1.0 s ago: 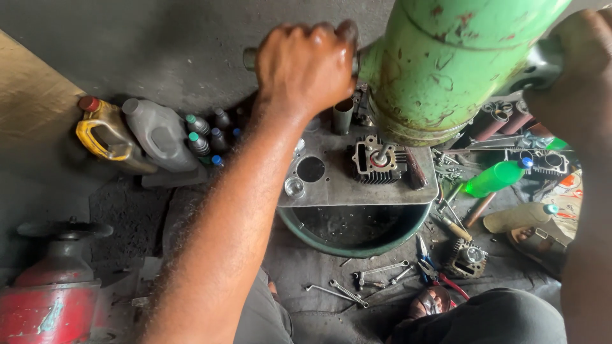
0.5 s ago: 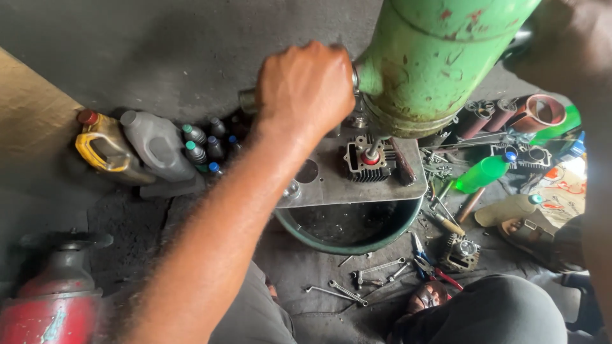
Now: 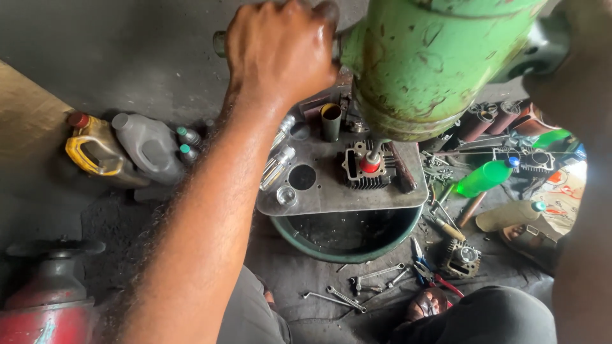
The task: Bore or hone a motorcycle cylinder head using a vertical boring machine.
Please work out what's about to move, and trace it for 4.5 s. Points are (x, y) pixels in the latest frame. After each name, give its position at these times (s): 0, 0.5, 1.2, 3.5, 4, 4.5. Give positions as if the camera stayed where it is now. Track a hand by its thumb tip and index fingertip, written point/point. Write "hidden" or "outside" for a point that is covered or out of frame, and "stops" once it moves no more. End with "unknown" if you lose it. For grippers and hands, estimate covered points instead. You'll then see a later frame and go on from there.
green two-handled honing drill: (432, 59) (435, 66) (436, 62) (461, 50) (466, 50) (457, 48)
left hand: (313, 38)/(317, 26) (328, 80)/(323, 73) (315, 48)/(319, 33) (351, 34)/(342, 45) (346, 42)/(341, 46) (335, 35)/(334, 27)

